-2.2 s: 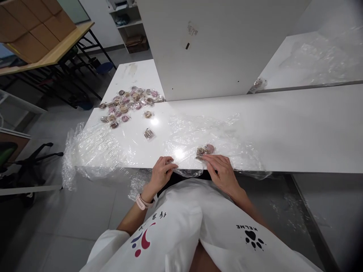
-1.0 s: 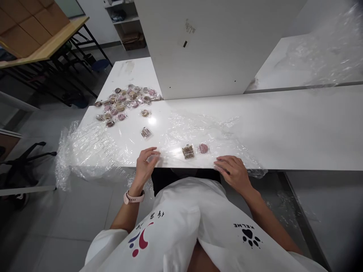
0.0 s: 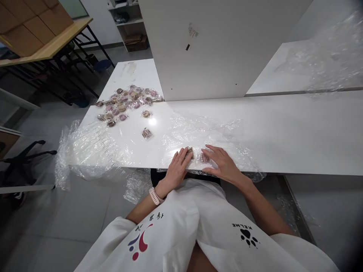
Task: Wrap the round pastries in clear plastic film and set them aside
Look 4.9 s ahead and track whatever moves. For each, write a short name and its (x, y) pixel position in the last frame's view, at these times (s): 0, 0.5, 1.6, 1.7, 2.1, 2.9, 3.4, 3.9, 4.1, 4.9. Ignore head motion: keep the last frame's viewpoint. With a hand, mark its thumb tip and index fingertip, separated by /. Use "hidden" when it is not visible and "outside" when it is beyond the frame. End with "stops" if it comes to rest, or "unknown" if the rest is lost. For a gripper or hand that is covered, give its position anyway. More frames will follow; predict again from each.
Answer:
brown pastry in clear packet: (189, 153) (189, 154) (188, 153) (188, 152) (189, 152) (191, 143) (191, 143) (192, 143) (191, 143) (190, 147)
purple pastry in clear packet: (204, 156) (205, 158) (203, 156) (202, 156) (199, 154) (204, 145) (203, 154) (203, 147) stops
clear plastic film sheet: (204, 144) (205, 144) (206, 142) (205, 141) (204, 140) (204, 138) (205, 144) (204, 139) (206, 139) (219, 144)
left hand: (185, 168)/(193, 153) (182, 168)/(191, 162) (182, 151)/(182, 150) (180, 149)/(181, 149) (187, 159)/(193, 153) (160, 131)/(167, 126) (190, 154)/(193, 149) (189, 139)/(192, 138) (192, 144)/(196, 146) (191, 147)/(197, 148)
right hand: (204, 169)/(202, 151) (215, 170)/(205, 163) (214, 162)/(206, 156) (203, 165)/(194, 157) (203, 159)/(195, 152) (211, 143)/(212, 142) (213, 156)/(211, 152) (223, 144)/(228, 146) (243, 147)/(248, 147) (270, 129)/(266, 126)

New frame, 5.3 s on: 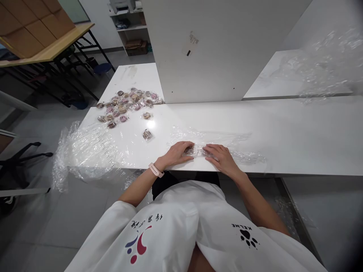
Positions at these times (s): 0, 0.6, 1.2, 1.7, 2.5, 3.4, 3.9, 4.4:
brown pastry in clear packet: (189, 150) (190, 139) (187, 137) (202, 138) (200, 139) (202, 135) (188, 134) (274, 107)
purple pastry in clear packet: (205, 152) (205, 140) (195, 139) hidden hidden hidden hidden hidden
clear plastic film sheet: (211, 147) (209, 140) (208, 139) (223, 142) (204, 136) (203, 134) (188, 132) (274, 106)
left hand: (193, 155)/(196, 146) (188, 132)/(186, 131) (183, 134)/(181, 135) (203, 146)/(209, 133) (205, 147)/(211, 148) (202, 138)/(202, 131) (185, 132)/(184, 127) (177, 153)/(176, 146)
right hand: (207, 156)/(203, 148) (209, 134)/(207, 133) (195, 147)/(191, 138) (204, 148)/(200, 150) (210, 138)/(203, 137) (204, 137)/(203, 127) (187, 140)/(183, 129) (267, 103)/(280, 99)

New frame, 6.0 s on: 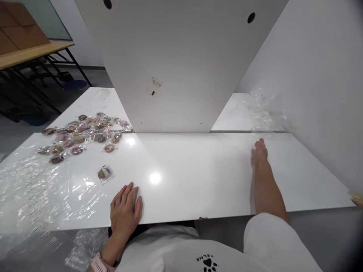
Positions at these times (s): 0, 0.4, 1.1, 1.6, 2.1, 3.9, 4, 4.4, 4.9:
dark brown pastry in clear packet: (104, 174) (104, 174) (104, 174) (104, 174) (104, 174) (104, 174) (104, 174) (104, 174) (111, 168)
clear plastic film sheet: (267, 113) (231, 165) (192, 189) hidden (149, 235) (144, 179) (140, 191) (124, 245) (124, 245)
left hand: (139, 198)/(139, 188) (137, 196)/(137, 187) (130, 188)/(130, 184) unknown
right hand: (257, 143)/(261, 139) (169, 218)/(165, 194) (241, 175)/(245, 168) (189, 166)/(182, 166) (205, 165)/(204, 159) unknown

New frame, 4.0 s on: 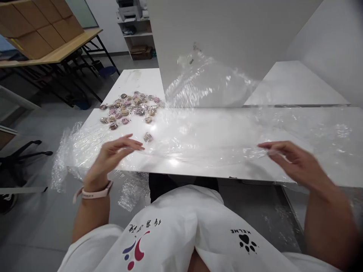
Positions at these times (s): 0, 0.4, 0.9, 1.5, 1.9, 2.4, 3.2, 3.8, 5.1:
dark brown pastry in clear packet: (148, 138) (148, 138) (154, 133) (161, 126) (167, 121) (194, 160) (192, 152) hidden (193, 154)
golden pastry in clear packet: (148, 119) (148, 119) (148, 119) (153, 118) (168, 121) (205, 158) (205, 156) (194, 147) (205, 154)
clear plastic film sheet: (204, 121) (200, 147) (200, 147) (200, 147) (200, 147) (205, 142) (208, 141) (206, 137) (208, 144)
left hand: (136, 149)/(139, 151) (156, 177)/(164, 168) (160, 136)/(159, 129) (156, 119)/(151, 116) (172, 125)/(170, 118) (194, 182)/(196, 157) (194, 147)/(193, 154) (185, 141)/(188, 140) (191, 155)/(195, 150)

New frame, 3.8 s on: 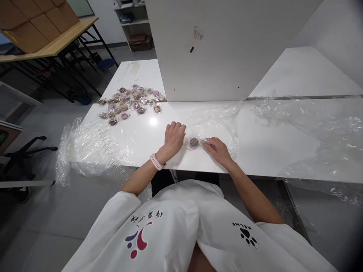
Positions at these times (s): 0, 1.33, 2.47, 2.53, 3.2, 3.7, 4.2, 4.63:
dark brown pastry in clear packet: hidden (193, 149) (193, 138) (191, 140) (179, 133) (197, 162) (195, 167) (268, 129)
golden pastry in clear packet: (194, 142) (205, 149) (196, 144) (195, 144) (187, 139) hidden hidden hidden
clear plastic film sheet: (205, 132) (207, 140) (205, 137) (205, 137) (192, 138) (189, 165) (191, 164) (268, 126)
left hand: (185, 136)/(188, 135) (192, 150)/(195, 145) (188, 135)/(191, 127) (187, 134)/(194, 130) (179, 134)/(181, 135) (200, 160)/(195, 158) (199, 156)/(198, 156) (187, 151)/(187, 148)
right hand: (204, 144)/(203, 142) (211, 149)/(211, 143) (199, 152)/(200, 144) (198, 152)/(200, 145) (195, 161)/(190, 159) (202, 145)/(198, 141) (202, 179)/(189, 166) (269, 127)/(269, 124)

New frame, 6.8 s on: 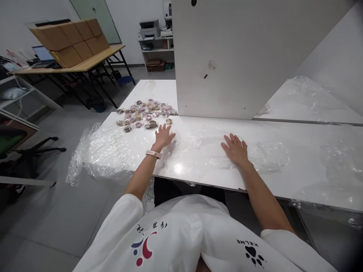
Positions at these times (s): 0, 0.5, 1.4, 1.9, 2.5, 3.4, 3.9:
clear plastic film sheet: (224, 151) (224, 151) (227, 151) (227, 153) (225, 155) (230, 153) (233, 156)
golden pastry in clear packet: (169, 122) (172, 123) (186, 147) (195, 157) (206, 170) (205, 158) (202, 156)
dark brown pastry in clear packet: (153, 124) (164, 133) (186, 151) hidden hidden (203, 160) (199, 156)
left hand: (175, 133)/(171, 125) (175, 126)/(174, 123) (191, 149)/(192, 145) (212, 184)/(221, 184) (204, 179)/(207, 170) (199, 164)/(205, 155) (197, 153)/(196, 152)
right hand: (224, 143)/(225, 136) (224, 143)/(225, 136) (213, 186)/(205, 185) (218, 179)/(211, 177) (196, 160)/(194, 157) (211, 155)/(208, 151) (208, 155)/(207, 151)

